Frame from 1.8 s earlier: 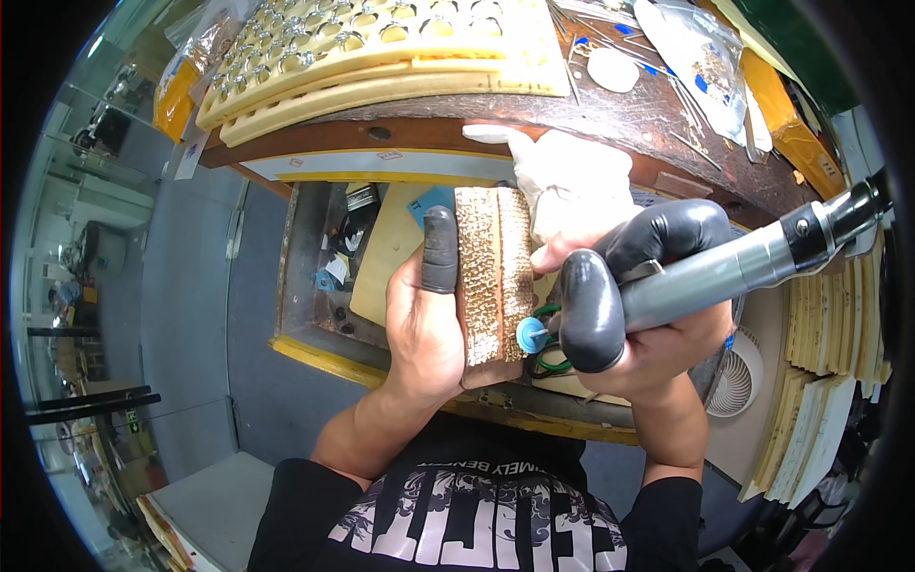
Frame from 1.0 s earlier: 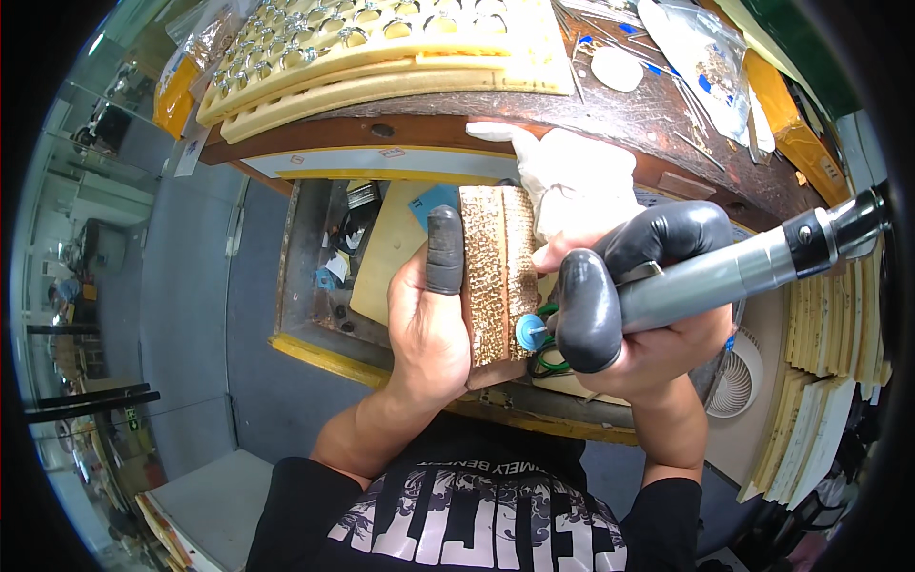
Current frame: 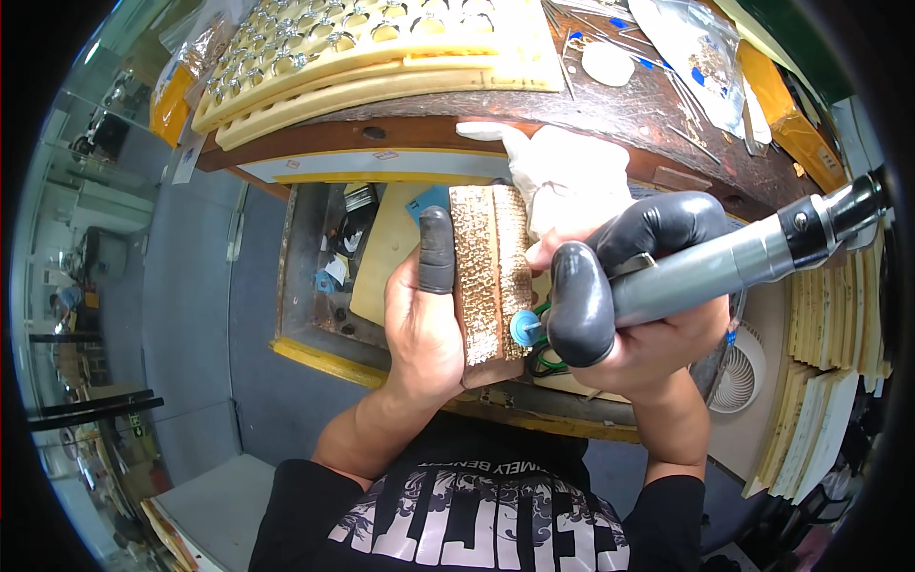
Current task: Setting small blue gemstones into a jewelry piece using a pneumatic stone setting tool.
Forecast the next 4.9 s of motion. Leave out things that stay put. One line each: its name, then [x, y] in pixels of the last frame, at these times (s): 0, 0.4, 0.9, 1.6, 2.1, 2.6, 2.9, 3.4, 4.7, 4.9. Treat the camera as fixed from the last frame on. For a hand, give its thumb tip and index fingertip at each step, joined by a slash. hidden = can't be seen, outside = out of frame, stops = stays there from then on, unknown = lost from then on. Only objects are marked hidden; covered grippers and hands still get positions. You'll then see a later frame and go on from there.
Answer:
left hand: [416, 222]/[496, 224] [414, 224]/[492, 225] [423, 226]/[487, 216] [427, 230]/[485, 219] [424, 227]/[486, 216] [421, 229]/[493, 223] [426, 231]/[487, 221] [427, 232]/[491, 223] [446, 224]/[508, 221] [448, 230]/[512, 232]
right hand: [559, 253]/[589, 245] [557, 252]/[589, 245] [568, 246]/[596, 248] [562, 248]/[593, 237] [559, 249]/[578, 243] [568, 247]/[588, 238] [567, 242]/[582, 245] [566, 242]/[592, 241] [580, 255]/[615, 237] [578, 257]/[613, 239]

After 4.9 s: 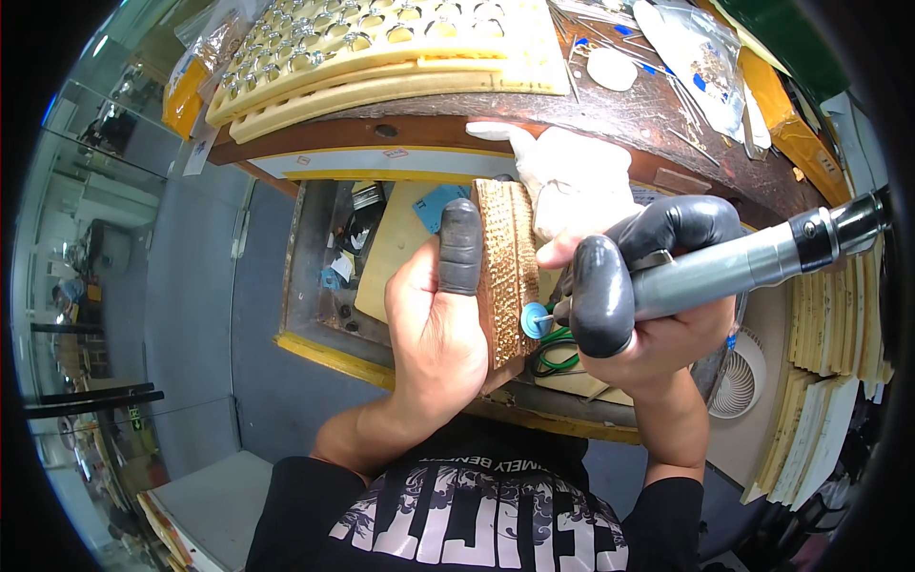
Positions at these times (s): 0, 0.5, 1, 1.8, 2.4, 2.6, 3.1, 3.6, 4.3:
gray handpiece tool with blue disc tip: [715, 273] [714, 272] [708, 270] [694, 274] [696, 272] [695, 272] [695, 270] [691, 272] [699, 272]
left hand: [456, 225]/[517, 229] [455, 224]/[509, 228] [448, 218]/[514, 220] [432, 229]/[492, 219] [436, 226]/[499, 225] [439, 220]/[502, 221] [434, 221]/[498, 218] [429, 222]/[493, 219] [438, 218]/[506, 221]
right hand: [581, 253]/[614, 236] [574, 258]/[613, 234] [577, 248]/[606, 242] [569, 248]/[603, 246] [570, 253]/[605, 253] [571, 251]/[607, 241] [571, 251]/[600, 247] [565, 253]/[597, 256] [571, 251]/[606, 241]

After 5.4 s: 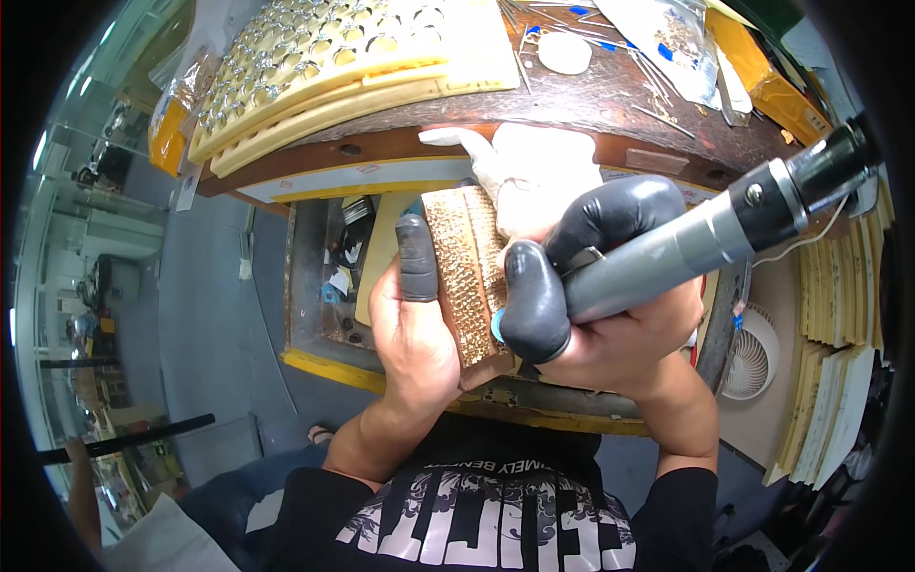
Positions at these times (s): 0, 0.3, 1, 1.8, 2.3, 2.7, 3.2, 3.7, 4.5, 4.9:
gray handpiece tool with blue disc tip: [665, 257] [666, 254] [668, 261] [666, 261] [682, 255] [680, 270] stops
left hand: [402, 238]/[467, 224] [394, 241]/[467, 226] [398, 239]/[465, 225] [388, 238]/[467, 223] [395, 237]/[472, 227] [401, 232]/[485, 230] stops
right hand: [513, 258]/[550, 241] [518, 259]/[552, 246] [522, 255]/[559, 246] [513, 259]/[548, 250] [541, 247]/[567, 248] [543, 255]/[564, 243] [551, 251]/[567, 238] [541, 257]/[564, 243] [539, 260]/[560, 242] [538, 260]/[555, 244]

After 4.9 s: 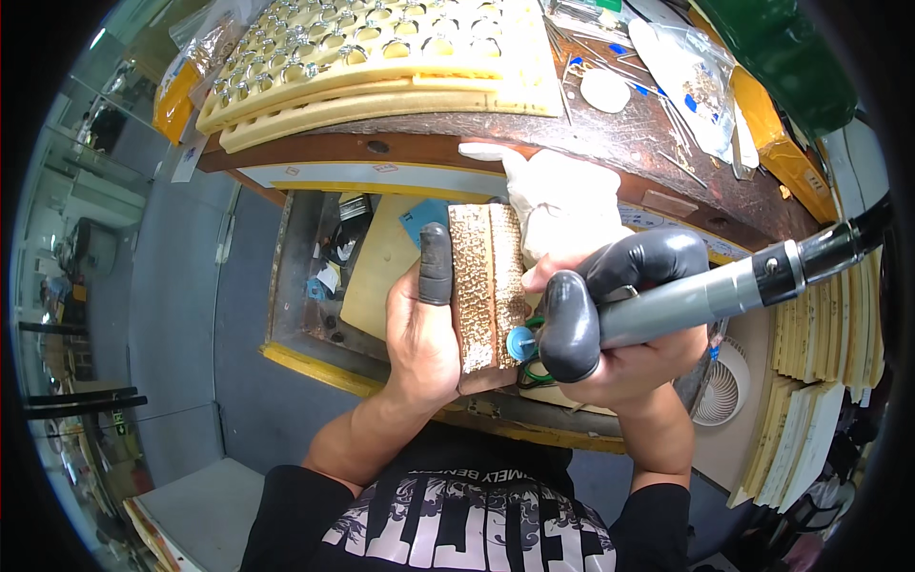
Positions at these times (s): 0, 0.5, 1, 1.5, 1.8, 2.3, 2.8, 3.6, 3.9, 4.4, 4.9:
gray handpiece tool with blue disc tip: [683, 303] [681, 301] [676, 300] [681, 294] [677, 293] [678, 297] [678, 296] [680, 296] [679, 295] [674, 290] [670, 289]

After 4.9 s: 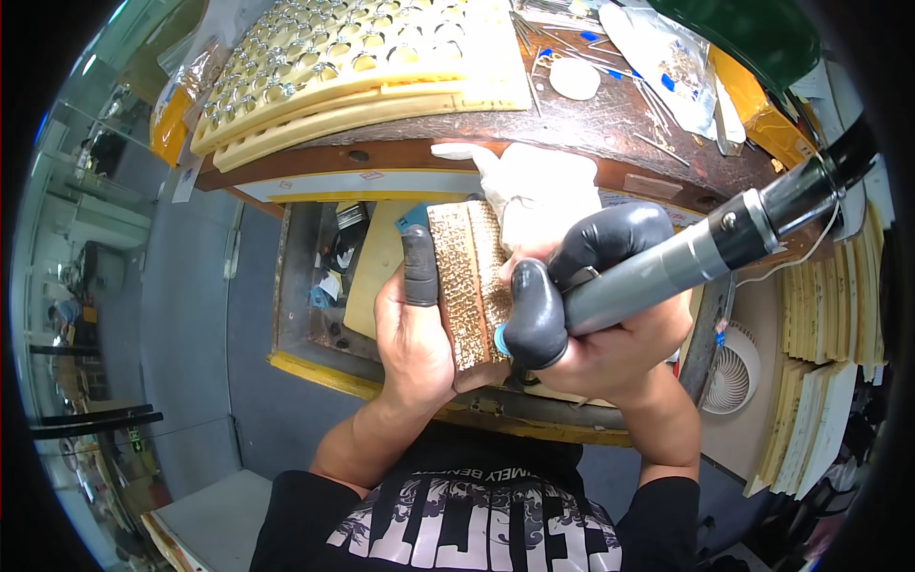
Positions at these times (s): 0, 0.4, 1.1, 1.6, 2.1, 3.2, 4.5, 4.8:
right hand: [520, 271]/[540, 257] [528, 269]/[556, 261] [524, 270]/[554, 259] [528, 268]/[557, 259] [529, 263]/[558, 259] [530, 265]/[559, 267] [533, 266]/[561, 270] [534, 269]/[564, 277]

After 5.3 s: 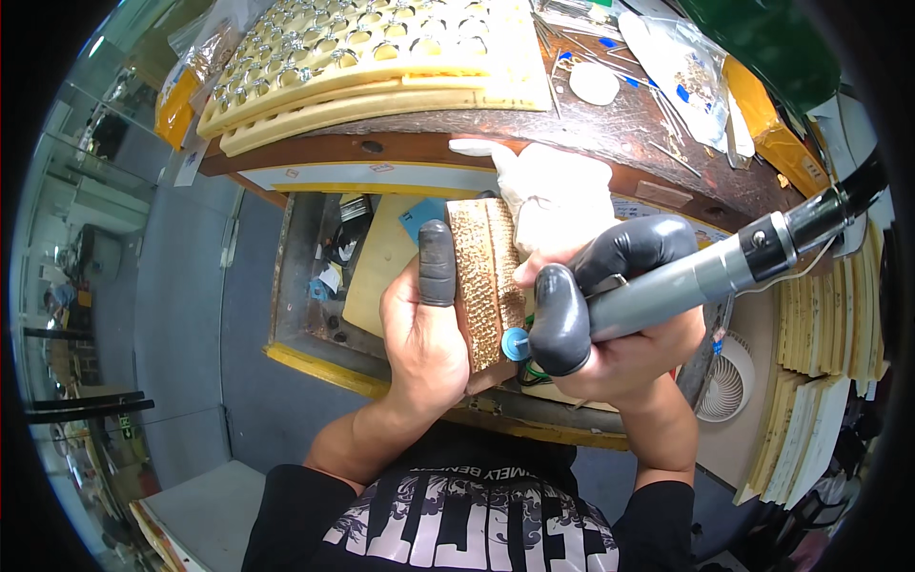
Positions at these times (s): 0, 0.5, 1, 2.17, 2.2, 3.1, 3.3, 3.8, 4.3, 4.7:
left hand: [421, 240]/[490, 245] [421, 238]/[490, 239] [422, 241]/[489, 239] [420, 240]/[480, 237] [420, 241]/[479, 236] [415, 240]/[474, 231] [411, 239]/[476, 231] [419, 242]/[478, 239] [411, 238]/[485, 242] [415, 239]/[486, 245]
right hand: [542, 279]/[571, 273] [543, 276]/[574, 282] [540, 274]/[572, 275] [537, 277]/[570, 271] [537, 278]/[570, 272] [541, 279]/[566, 271] [540, 278]/[565, 271] [549, 273]/[574, 269] [555, 275]/[575, 262] [554, 277]/[576, 254]

